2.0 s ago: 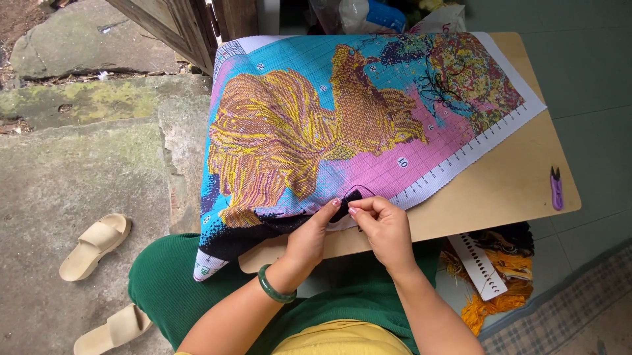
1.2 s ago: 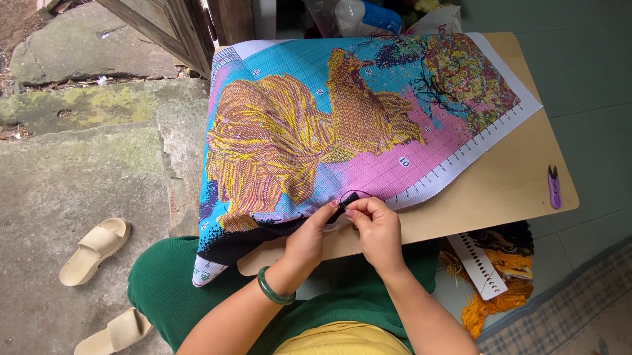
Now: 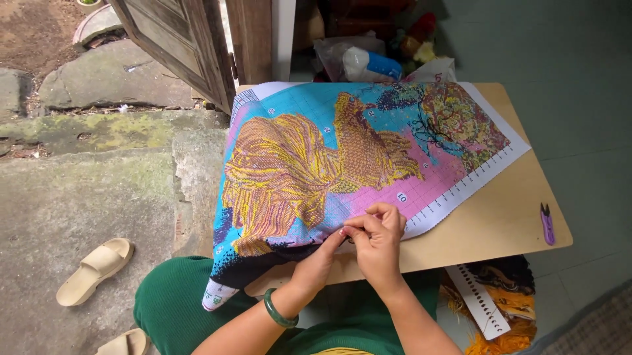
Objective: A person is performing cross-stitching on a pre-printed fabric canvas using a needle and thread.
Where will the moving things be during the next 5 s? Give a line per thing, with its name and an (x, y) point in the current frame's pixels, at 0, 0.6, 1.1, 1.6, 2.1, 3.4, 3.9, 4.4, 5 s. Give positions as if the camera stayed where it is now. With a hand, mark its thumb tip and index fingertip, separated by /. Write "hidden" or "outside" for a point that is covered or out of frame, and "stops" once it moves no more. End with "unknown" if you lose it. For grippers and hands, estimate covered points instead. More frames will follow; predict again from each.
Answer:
needle with black thread: (344, 229) (428, 227) (356, 231) (353, 231) (353, 232) (358, 228) (430, 228) (356, 235) (353, 232)
left hand: (342, 230)/(348, 223) (345, 227)/(342, 228) (352, 227)/(342, 228) (351, 228)/(341, 227) (357, 225)/(345, 222) (342, 231)/(344, 224) (347, 227)/(340, 228) (356, 220)/(340, 230) (353, 223)/(340, 228)
right hand: (349, 226)/(346, 222) (470, 208)/(469, 211) (356, 239)/(352, 232) (355, 238)/(350, 229) (355, 238)/(351, 230) (365, 223)/(364, 223) (464, 208)/(461, 210) (357, 239)/(354, 233) (355, 236)/(351, 228)

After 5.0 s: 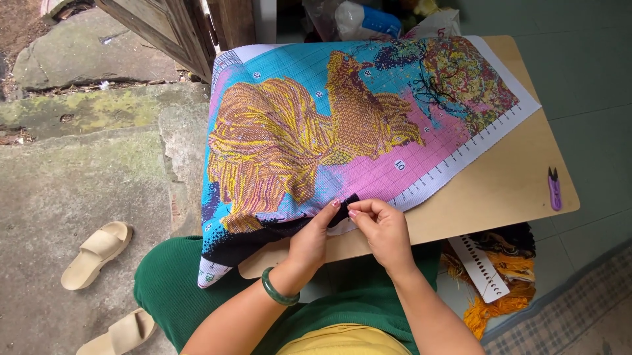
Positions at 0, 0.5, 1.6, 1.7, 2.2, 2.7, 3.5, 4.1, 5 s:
needle with black thread: (349, 208) (346, 209) (345, 239) (343, 239) (345, 232) (347, 212) (350, 213) (343, 213) (348, 208)
left hand: (348, 199)/(335, 204) (350, 194)/(341, 195) (339, 204)/(337, 202) (339, 203)/(339, 201) (342, 204)/(338, 222) (350, 210)/(348, 202) (358, 212)/(357, 203) (361, 206)/(359, 201) (355, 198)/(354, 200)
right hand: (350, 212)/(346, 204) (347, 212)/(344, 207) (362, 241)/(362, 240) (350, 245)/(351, 245) (348, 237)/(347, 234) (349, 213)/(348, 210) (351, 215)/(351, 212) (343, 212)/(342, 215) (350, 206)/(367, 200)

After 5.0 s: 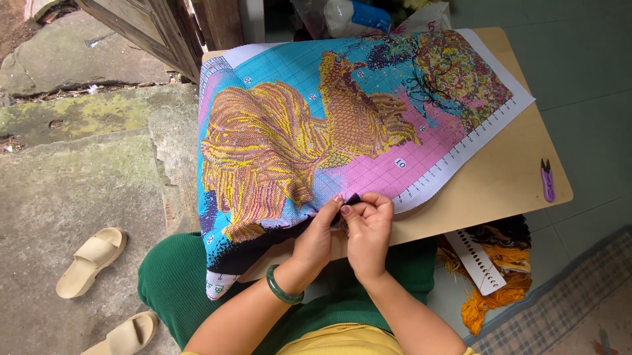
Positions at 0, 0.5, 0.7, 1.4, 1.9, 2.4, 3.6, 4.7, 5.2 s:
needle with black thread: (343, 205) (385, 180) (421, 185) (346, 208) (342, 206) (342, 205) (333, 199) (344, 201) (343, 201)
left hand: (349, 196)/(348, 197) (336, 195)/(325, 196) (327, 202)/(321, 201) (338, 198)/(330, 197) (335, 199)/(328, 195) (341, 191)/(334, 195) (342, 185)/(331, 197) (339, 201)/(330, 191) (338, 202)/(330, 193)
right hand: (345, 204)/(362, 197) (418, 171)/(410, 179) (490, 151)/(477, 160) (352, 209)/(346, 204) (345, 209)/(340, 202) (343, 209)/(339, 203) (337, 193)/(336, 190) (344, 212)/(340, 205) (345, 211)/(340, 204)

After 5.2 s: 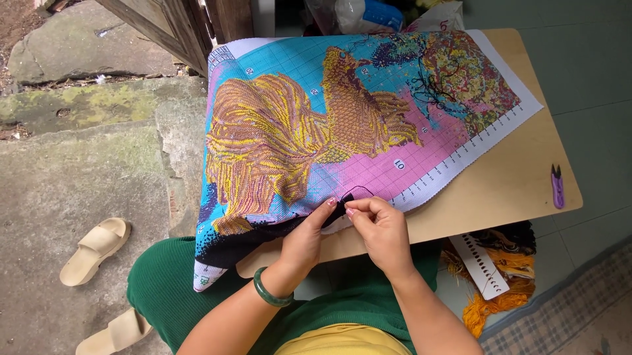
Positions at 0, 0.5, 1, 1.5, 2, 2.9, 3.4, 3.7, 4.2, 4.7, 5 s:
needle with black thread: (347, 201) (347, 201) (346, 202) (339, 198) (449, 189) (349, 205) (349, 205) (348, 204) (344, 206) (344, 204) (337, 199)
left hand: (342, 202)/(334, 192) (343, 204)/(333, 195) (344, 200)/(337, 196) (347, 189)/(338, 195) (329, 204)/(335, 197) (347, 200)/(336, 195) (346, 200)/(337, 192) (347, 200)/(337, 190) (340, 197)/(334, 197) (340, 197)/(334, 197) (347, 194)/(338, 197)
right hand: (349, 212)/(344, 204) (348, 209)/(344, 202) (347, 207)/(345, 208) (343, 195)/(349, 181) (503, 167)/(493, 174) (352, 211)/(348, 205) (354, 211)/(348, 203) (354, 210)/(348, 202) (347, 209)/(344, 207) (346, 206)/(347, 204) (340, 198)/(344, 188)

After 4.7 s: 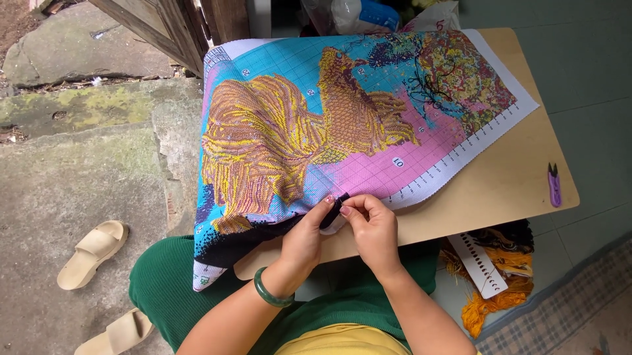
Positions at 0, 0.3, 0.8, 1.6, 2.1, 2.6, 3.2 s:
needle with black thread: (342, 204) (334, 199) (441, 195) (347, 204) stops
left hand: (338, 197)/(332, 197) (344, 194)/(336, 197) (333, 201)/(330, 200) (343, 204)/(337, 197) (351, 201)/(340, 195) (348, 198)/(336, 200) (346, 199)/(340, 199)
right hand: (344, 206)/(344, 204) (337, 199)/(342, 188) (486, 181)/(477, 183) (352, 212)/(348, 205) (355, 211)/(348, 205) (350, 210)/(347, 208) (348, 208)/(347, 211)

